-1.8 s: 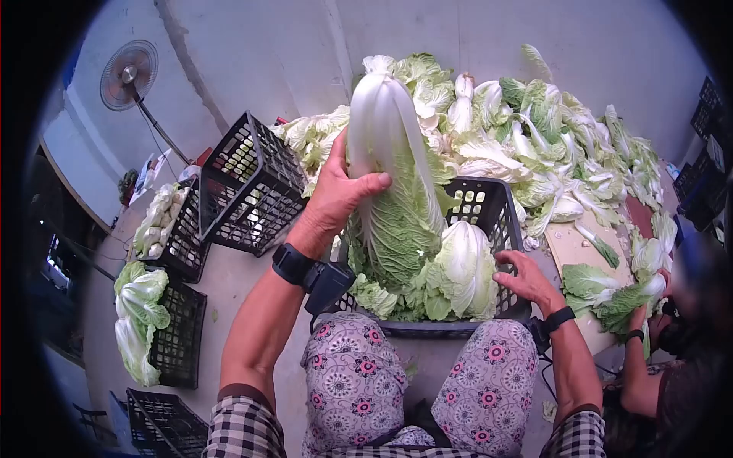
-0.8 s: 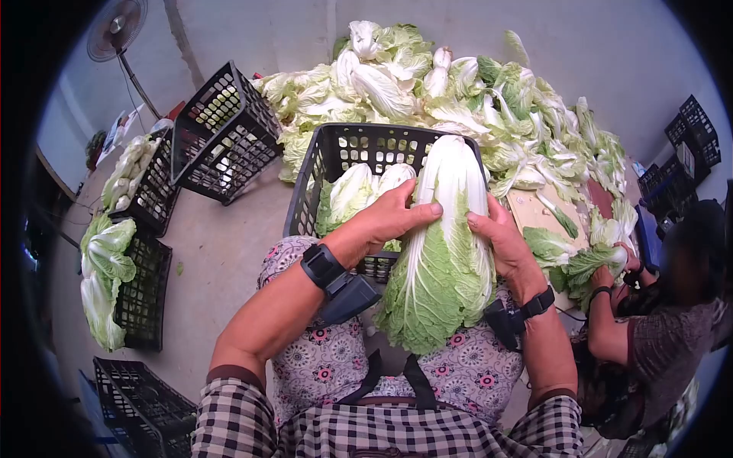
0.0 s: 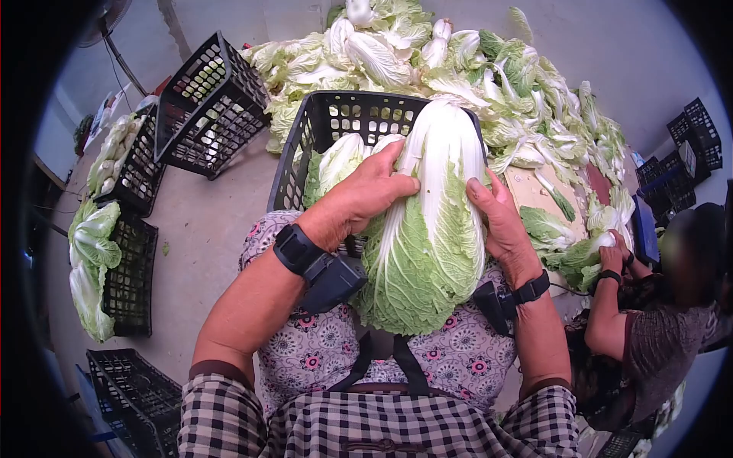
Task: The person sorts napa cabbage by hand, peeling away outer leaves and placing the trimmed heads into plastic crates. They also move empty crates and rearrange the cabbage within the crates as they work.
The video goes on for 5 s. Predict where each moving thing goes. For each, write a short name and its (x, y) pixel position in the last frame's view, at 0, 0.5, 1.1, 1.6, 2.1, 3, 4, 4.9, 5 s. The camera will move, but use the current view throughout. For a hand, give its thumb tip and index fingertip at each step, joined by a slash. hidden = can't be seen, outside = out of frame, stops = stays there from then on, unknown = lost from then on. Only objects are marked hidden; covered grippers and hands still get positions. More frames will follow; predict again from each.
large napa cabbage with dark green leaves: (429, 218) (421, 209) (425, 200) (432, 187) (426, 187) (409, 185) (433, 174) (423, 158) (416, 158)
left hand: (422, 183)/(426, 151) (433, 196)/(419, 145) (409, 180)/(421, 135) (443, 199)/(412, 123) (415, 176)/(404, 123) (408, 163)/(403, 122) (402, 166)/(408, 119) (415, 152)/(412, 129) (412, 146)/(409, 129)
right hand: (470, 181)/(466, 163) (461, 183)/(462, 162) (464, 185)/(453, 161) (451, 189)/(466, 151) (466, 181)/(472, 151) (440, 205)/(461, 150) (496, 179)/(475, 150) (440, 196)/(456, 153) (436, 200)/(450, 154)

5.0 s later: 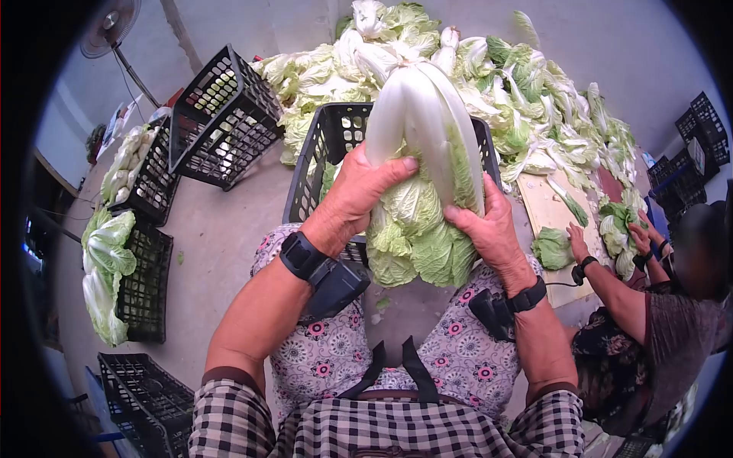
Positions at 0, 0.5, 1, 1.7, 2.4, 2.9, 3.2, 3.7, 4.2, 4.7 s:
large napa cabbage with dark green leaves: (424, 172) (442, 154) (555, 185) (563, 221) (561, 216) stops
pale green napa cabbage: hidden hidden (432, 197) (432, 197) (432, 197) (432, 197) (421, 193) (413, 159) (336, 143) (355, 144)
left hand: (419, 160)/(418, 142) (428, 150)/(410, 115) (434, 162)/(431, 154) (452, 169)/(447, 162) (412, 153)/(418, 150) (309, 170)/(323, 168) (314, 159)/(327, 159) (345, 155)/(357, 149) (377, 159)/(362, 120) (383, 138)/(366, 114)
right hand: (445, 211)/(458, 165) (472, 201)/(469, 160) (574, 186)/(571, 176) (580, 210)/(578, 213) (508, 152)/(501, 150) (443, 116)/(445, 118) (430, 164)/(455, 158) (428, 151)/(432, 131) (401, 138)/(365, 92) (385, 148)/(380, 92)

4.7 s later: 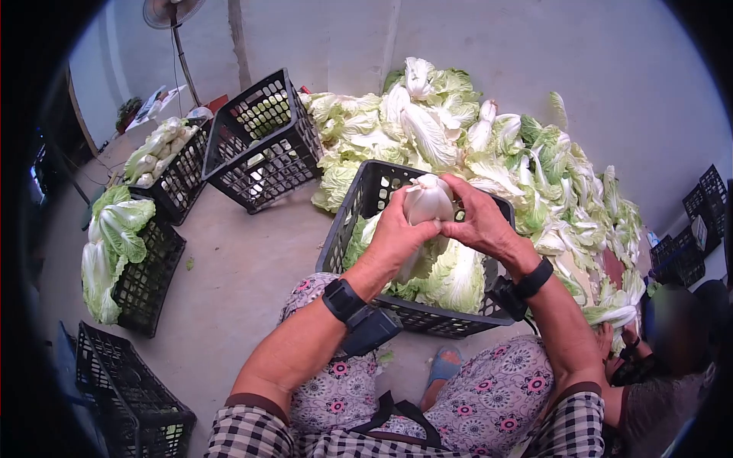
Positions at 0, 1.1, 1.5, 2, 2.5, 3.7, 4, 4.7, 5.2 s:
pale green napa cabbage: (424, 227) (460, 250) (436, 238) (451, 233) (452, 235) (465, 215) (471, 222) (586, 197) (581, 263)
left hand: (440, 221)/(425, 193) (462, 252)/(446, 195) (445, 220)/(412, 184) (427, 226)/(424, 184) (427, 229)/(430, 186) (441, 213)/(430, 186) (425, 190)/(425, 180) (437, 187)/(442, 179) (418, 182)/(424, 177)
right hand: (438, 229)/(442, 176) (464, 210)/(461, 191) (444, 252)/(449, 194) (463, 233)/(462, 189) (465, 238)/(459, 195) (478, 240)/(455, 188) (488, 266)/(459, 185) (556, 201)/(556, 162) (572, 265)/(577, 258)

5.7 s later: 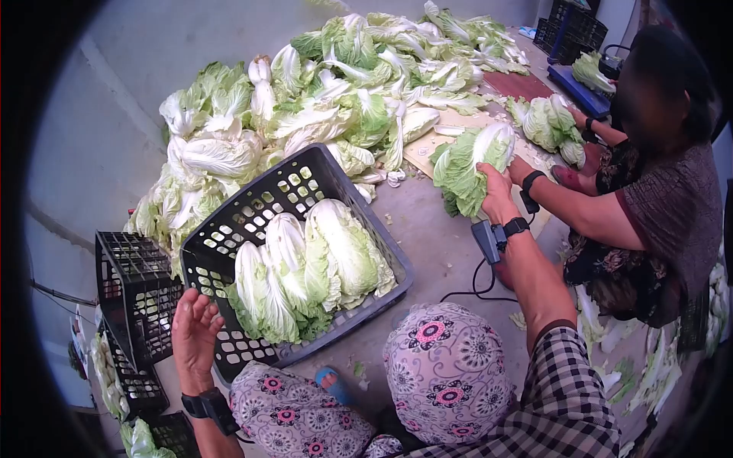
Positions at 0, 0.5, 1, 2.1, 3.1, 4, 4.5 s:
slender napa cabbage: (261, 291) (261, 291) (261, 291) (262, 290) (228, 261) (220, 234) (295, 157)
left hand: (183, 303)/(192, 291) (190, 299)/(199, 290) (209, 299)/(217, 290) (253, 269)/(239, 265) (211, 265)/(199, 236) (213, 245)/(209, 226) (240, 245)/(247, 232)
right hand: (477, 165)/(485, 157) (481, 163)/(488, 161) (429, 163)/(430, 156) (282, 247)/(287, 244) (256, 253)/(243, 216) (241, 275)/(243, 216) (297, 181)/(299, 152)

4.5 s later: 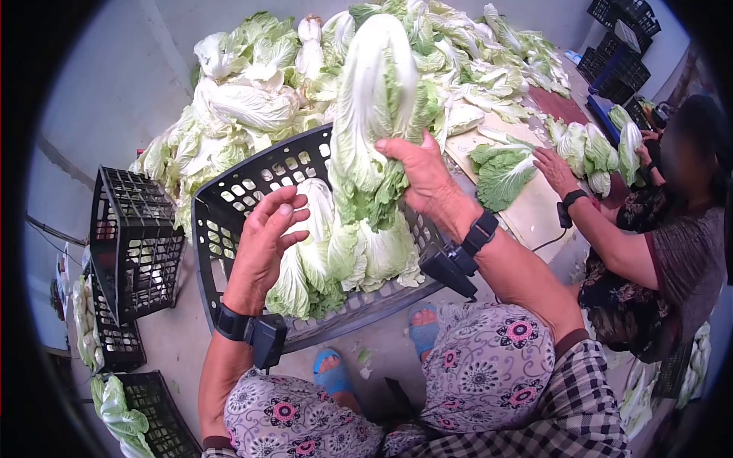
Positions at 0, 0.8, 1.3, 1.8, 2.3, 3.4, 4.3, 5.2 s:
slender napa cabbage: (376, 120) (505, 166) (500, 176) hidden hidden hidden hidden hidden
plump white napa cabbage: (292, 281) (292, 281) (292, 281) (285, 266) (289, 262) (274, 266) (121, 236) (283, 301)
left hand: (289, 203)/(294, 190) (306, 206)/(314, 201) (288, 208)/(293, 205) (276, 249)/(259, 244) (282, 245)/(272, 256) (264, 248)/(266, 248) (120, 261)/(150, 149) (253, 252)/(214, 125)
right hand: (378, 146)/(379, 115) (503, 163)/(508, 160) (520, 143)/(522, 147) (402, 122)/(389, 119) (360, 166)/(352, 165) (354, 178)/(349, 179) (176, 263)/(200, 85) (262, 225)/(307, 34)

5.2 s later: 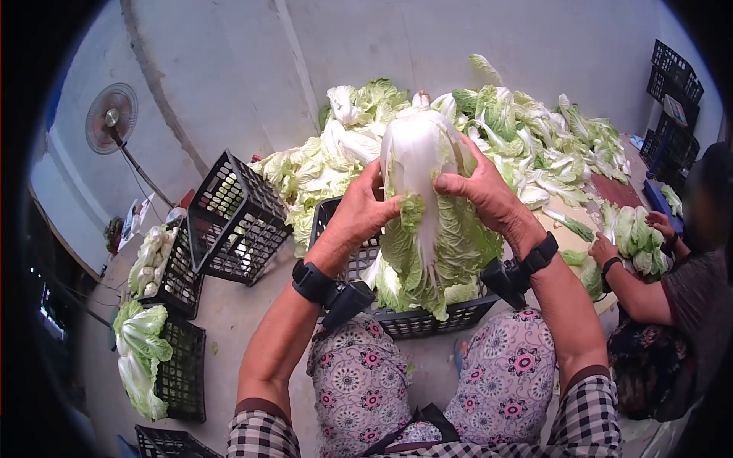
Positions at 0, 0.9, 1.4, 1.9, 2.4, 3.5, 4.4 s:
plump white napa cabbage: (433, 206) (404, 201) (423, 196) (439, 189) (441, 176) (576, 246) (563, 245)
left hand: (419, 200)/(400, 158) (380, 187)/(388, 173) (402, 187)/(388, 156) (431, 219)/(425, 189) (407, 191)/(400, 174) (395, 251)/(393, 246) (385, 251)/(384, 249)
right hand: (439, 181)/(444, 134) (437, 158)/(438, 149) (457, 165)/(440, 164) (478, 152)/(443, 156) (472, 183)/(437, 177) (589, 254)/(578, 248) (510, 210)/(508, 208)

